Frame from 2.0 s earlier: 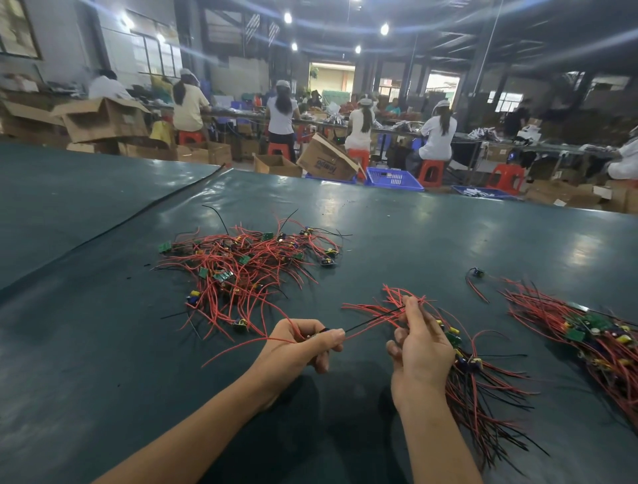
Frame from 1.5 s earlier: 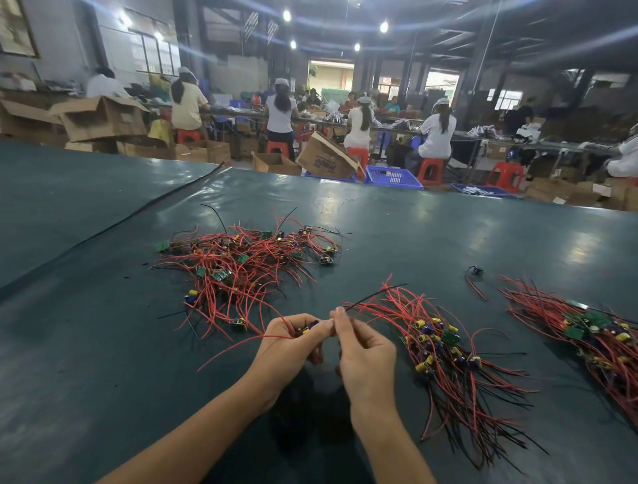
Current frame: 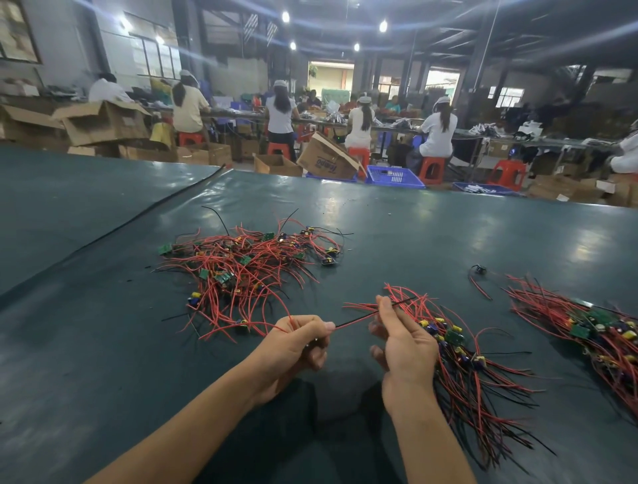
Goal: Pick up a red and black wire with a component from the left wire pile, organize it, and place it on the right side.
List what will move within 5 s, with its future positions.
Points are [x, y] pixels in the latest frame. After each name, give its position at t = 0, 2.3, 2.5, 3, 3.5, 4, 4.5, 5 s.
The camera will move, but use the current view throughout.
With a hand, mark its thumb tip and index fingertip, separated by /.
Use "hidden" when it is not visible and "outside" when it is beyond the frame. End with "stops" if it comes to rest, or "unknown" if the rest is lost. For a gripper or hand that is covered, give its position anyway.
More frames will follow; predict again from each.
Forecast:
small circuit board with red and black wires: [317, 336] [331, 315] [325, 316] [330, 328] [334, 329] [325, 322] [337, 332] [331, 320]
left hand: [339, 327]/[323, 347] [327, 311]/[333, 345] [320, 305]/[329, 343] [330, 311]/[335, 347] [337, 311]/[332, 351] [325, 307]/[330, 338] [338, 316]/[335, 353] [333, 344]/[323, 328]
right hand: [375, 297]/[368, 300] [336, 310]/[326, 319] [335, 307]/[326, 324] [337, 311]/[322, 335] [372, 301]/[361, 309] [328, 306]/[316, 325] [406, 297]/[398, 306] [318, 322]/[320, 330]

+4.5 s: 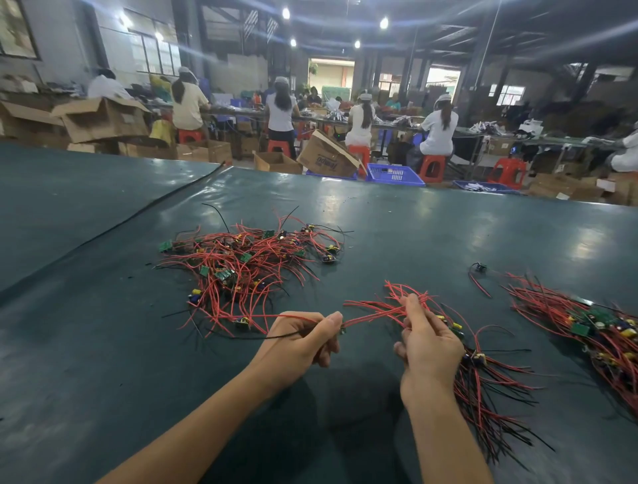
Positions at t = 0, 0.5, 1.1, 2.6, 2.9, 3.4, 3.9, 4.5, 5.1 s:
small circuit board with red and black wires: [338, 328] [332, 317] [392, 319] [401, 338] stops
small circuit board with red and black wires: [241, 322] [241, 322] hidden [328, 317] [334, 323] [338, 322] [339, 324] [337, 340] [326, 331]
left hand: [339, 313]/[336, 350] [333, 341]/[324, 325] [288, 313]/[288, 301] [320, 312]/[319, 283] [319, 311]/[320, 295] [320, 297]/[327, 346] [345, 316]/[342, 347] [346, 326]/[342, 356] [332, 315]/[333, 344]
right hand: [407, 294]/[399, 303] [319, 319]/[321, 327] [393, 320]/[395, 316] [337, 311]/[328, 317] [344, 313]/[341, 323] [348, 308]/[342, 314] [344, 310]/[333, 325] [400, 300]/[395, 311] [331, 309]/[319, 324]

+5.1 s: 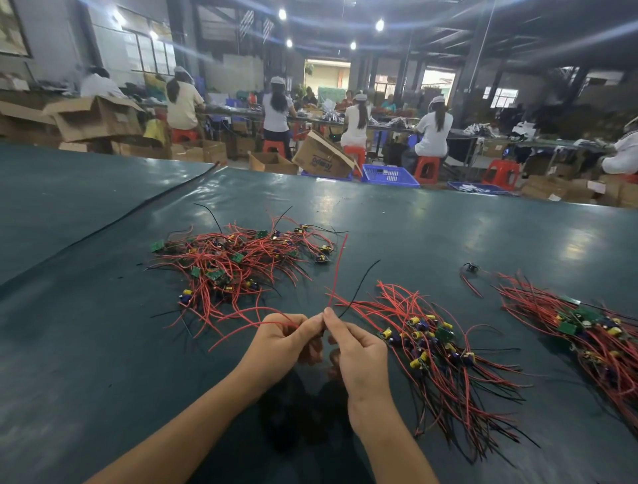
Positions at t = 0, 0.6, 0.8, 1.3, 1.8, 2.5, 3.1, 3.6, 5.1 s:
small circuit board with red and black wires: [317, 329] [303, 330] [309, 332] [311, 331] [310, 333] [314, 313] [305, 319] [327, 309] [325, 321]
left hand: [323, 314]/[325, 343] [320, 324]/[309, 351] [329, 327]/[316, 356] [328, 325]/[316, 350] [328, 324]/[318, 354] [313, 302]/[320, 324] [301, 291]/[311, 334] [334, 344]/[335, 348] [327, 301]/[321, 351]
right hand: [323, 308]/[310, 322] [315, 315]/[311, 347] [322, 320]/[312, 335] [331, 320]/[322, 325] [325, 316]/[316, 327] [390, 299]/[384, 303] [329, 305]/[308, 327] [336, 303]/[322, 313] [330, 305]/[317, 321]

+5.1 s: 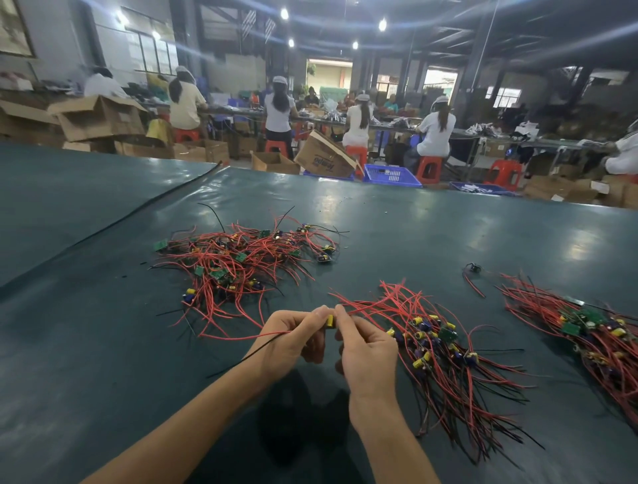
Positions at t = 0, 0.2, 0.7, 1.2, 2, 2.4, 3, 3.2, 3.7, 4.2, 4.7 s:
small circuit board with red and black wires: [329, 320] [328, 320] [325, 314] [381, 322] [394, 336] hidden hidden hidden hidden hidden hidden
small circuit board with red and black wires: hidden hidden hidden hidden hidden hidden [268, 320] [299, 319] [309, 297] [303, 297] [318, 304]
left hand: [331, 301]/[324, 351] [331, 302]/[324, 352] [327, 299]/[328, 343] [338, 349]/[334, 347] [275, 314]/[267, 300] [267, 307]/[273, 298] [339, 345]/[346, 340] [313, 317]/[318, 319] [291, 288]/[308, 300] [285, 284]/[291, 282] [301, 290]/[304, 289]
right hand: [333, 305]/[320, 321] [366, 296]/[354, 308] [358, 292]/[343, 314] [388, 301]/[371, 313] [313, 329]/[314, 321] [349, 324]/[358, 312] [350, 304]/[306, 321] [356, 302]/[314, 320] [331, 305]/[304, 312] [397, 288]/[348, 280] [329, 305]/[320, 308]

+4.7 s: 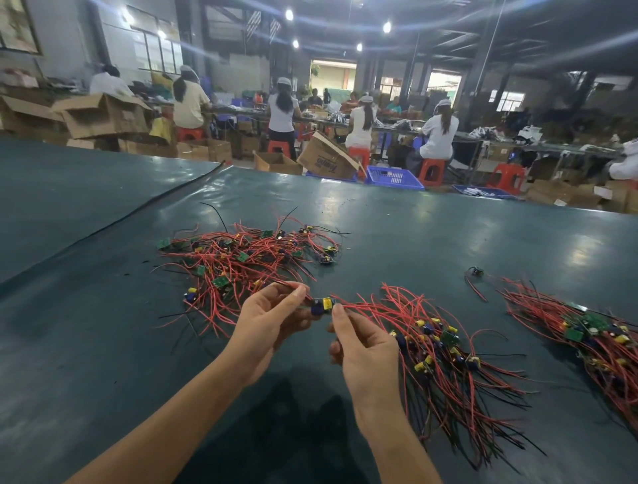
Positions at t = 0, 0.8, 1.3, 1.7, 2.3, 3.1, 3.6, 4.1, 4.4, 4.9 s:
small circuit board with red and black wires: [321, 305] [356, 308] [332, 315] [338, 322] [333, 314] [290, 288] [309, 326] [318, 306] [323, 310] [331, 325]
left hand: [303, 291]/[307, 290] [247, 272]/[301, 269] [337, 315]/[339, 315] [340, 321]/[340, 332] [334, 314]/[333, 325] [285, 274]/[304, 298] unknown
right hand: [332, 306]/[322, 309] [366, 305]/[361, 310] [339, 311]/[332, 320] [345, 311]/[345, 323] [357, 298]/[347, 312] [411, 287]/[374, 291] [328, 307]/[312, 327] [341, 303]/[333, 322] [344, 302]/[333, 312] [360, 300]/[348, 306]

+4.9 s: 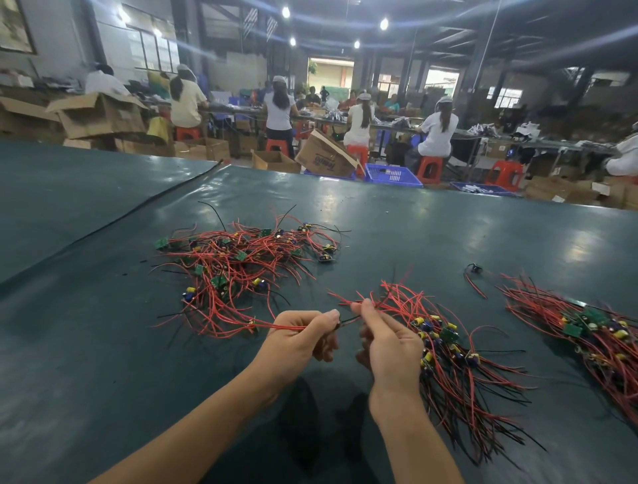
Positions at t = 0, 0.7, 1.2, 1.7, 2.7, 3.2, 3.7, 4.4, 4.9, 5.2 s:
small circuit board with red and black wires: [331, 323] [330, 314] [320, 312] [357, 311] hidden hidden hidden hidden hidden hidden
small circuit board with red and black wires: [251, 325] [251, 325] [251, 325] [251, 325] [300, 330] [324, 332] [335, 316] [336, 325] [334, 327] [329, 316]
left hand: [341, 312]/[339, 349] [337, 310]/[336, 344] [333, 300]/[323, 335] [319, 292]/[330, 323] [289, 309]/[298, 298] [335, 337]/[344, 299] [328, 322]/[306, 332] [335, 316]/[326, 323] [331, 319]/[329, 327] [324, 307]/[316, 314]
right hand: [360, 298]/[348, 304] [336, 301]/[322, 315] [391, 288]/[370, 296] [367, 300]/[343, 336] [389, 309]/[361, 312] [334, 311]/[316, 320] [347, 304]/[333, 314] [346, 301]/[329, 310] [341, 305]/[325, 308] [350, 302]/[330, 310]

